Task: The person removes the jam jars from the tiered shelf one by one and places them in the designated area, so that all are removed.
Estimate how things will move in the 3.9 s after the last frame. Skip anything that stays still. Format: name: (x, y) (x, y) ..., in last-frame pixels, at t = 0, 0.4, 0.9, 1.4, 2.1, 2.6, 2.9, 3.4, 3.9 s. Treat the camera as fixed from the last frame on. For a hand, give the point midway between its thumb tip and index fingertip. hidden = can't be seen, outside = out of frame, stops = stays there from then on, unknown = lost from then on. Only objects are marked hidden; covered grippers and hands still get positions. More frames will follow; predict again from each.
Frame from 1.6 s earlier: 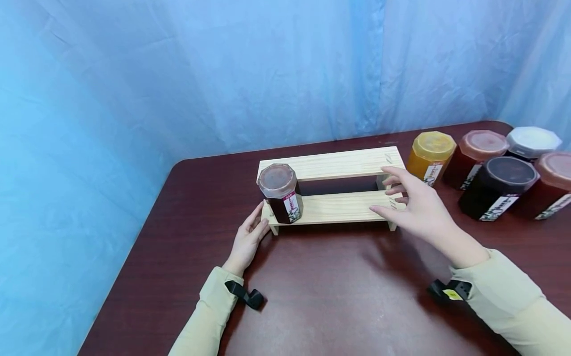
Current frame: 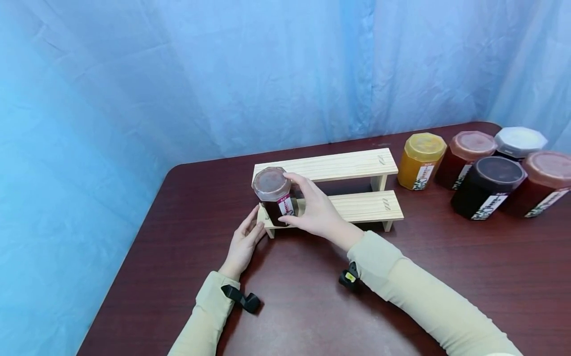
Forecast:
dark jam jar with pink label: (276, 196) (276, 195) (276, 195) (276, 195) (283, 201) (295, 210) (302, 215) (322, 218) (346, 219)
right hand: (287, 196) (285, 195) (285, 196) (285, 195) (293, 202) (303, 209) (309, 213) (330, 218) (355, 219)

